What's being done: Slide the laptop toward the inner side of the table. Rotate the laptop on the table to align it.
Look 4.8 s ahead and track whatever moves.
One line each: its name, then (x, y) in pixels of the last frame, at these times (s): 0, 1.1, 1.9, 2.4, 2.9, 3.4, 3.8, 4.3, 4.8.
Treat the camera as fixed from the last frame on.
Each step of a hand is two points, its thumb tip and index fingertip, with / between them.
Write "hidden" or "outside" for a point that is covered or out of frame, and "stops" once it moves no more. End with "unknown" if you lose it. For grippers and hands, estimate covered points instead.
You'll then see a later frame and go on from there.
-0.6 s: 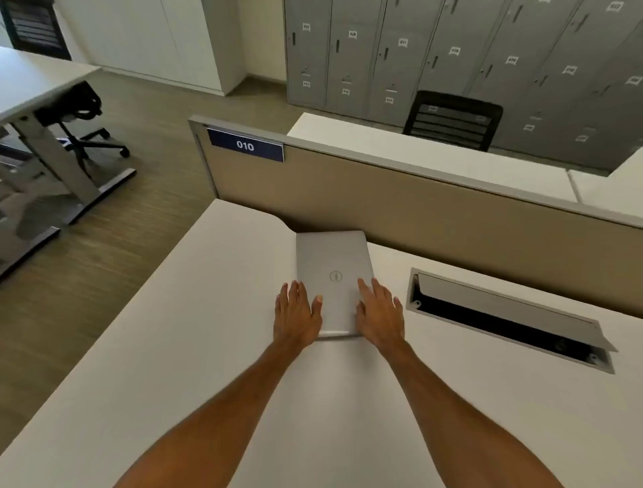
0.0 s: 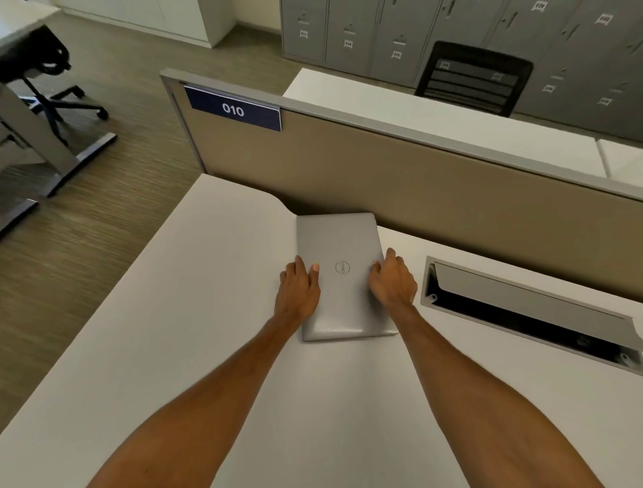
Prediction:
silver Dell laptop: (343, 270) (341, 280) (376, 374) (419, 451) (441, 483) (442, 483) (443, 485) outside outside
left hand: (314, 266)/(297, 259) (299, 275)/(295, 266) (326, 365)/(319, 349) (364, 442)/(357, 420) (379, 471)/(374, 442) (380, 475)/(374, 444) (382, 471)/(377, 445) (394, 437)/(378, 412) (430, 402)/(430, 375)
right hand: (378, 263)/(388, 258) (382, 272)/(386, 278) (423, 369)/(428, 371) (476, 450)/(477, 447) (505, 487)/(503, 482) (505, 485)/outside (504, 483)/(497, 484) outside outside

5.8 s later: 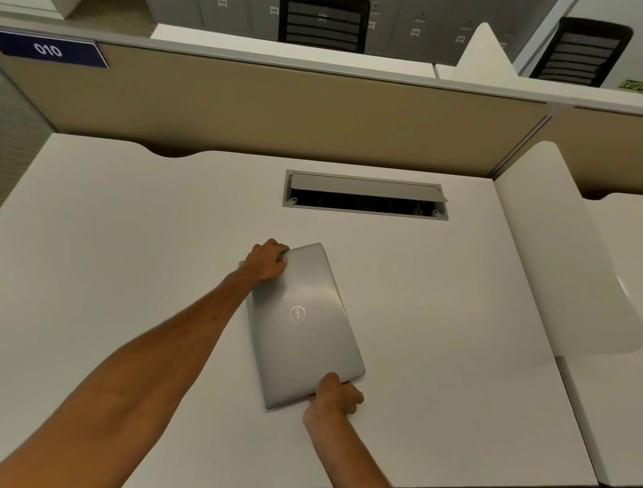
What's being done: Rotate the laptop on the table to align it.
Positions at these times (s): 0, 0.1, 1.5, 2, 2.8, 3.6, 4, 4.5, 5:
silver Dell laptop: (298, 316) (298, 317) (307, 329) (306, 329) (311, 342) (310, 346) stops
left hand: (279, 258)/(284, 252) (276, 260)/(280, 256) (250, 301)/(250, 307) (247, 300)/(256, 296) (239, 328)/(245, 330) (237, 333)/(247, 336) (237, 335)/(247, 338) (237, 335)/(244, 338) (238, 335)/(244, 343)
right hand: (324, 382)/(337, 386) (324, 384)/(337, 384) (373, 348)/(375, 344) (369, 358)/(368, 354) (381, 353)/(379, 349) (381, 348)/(380, 344) stops

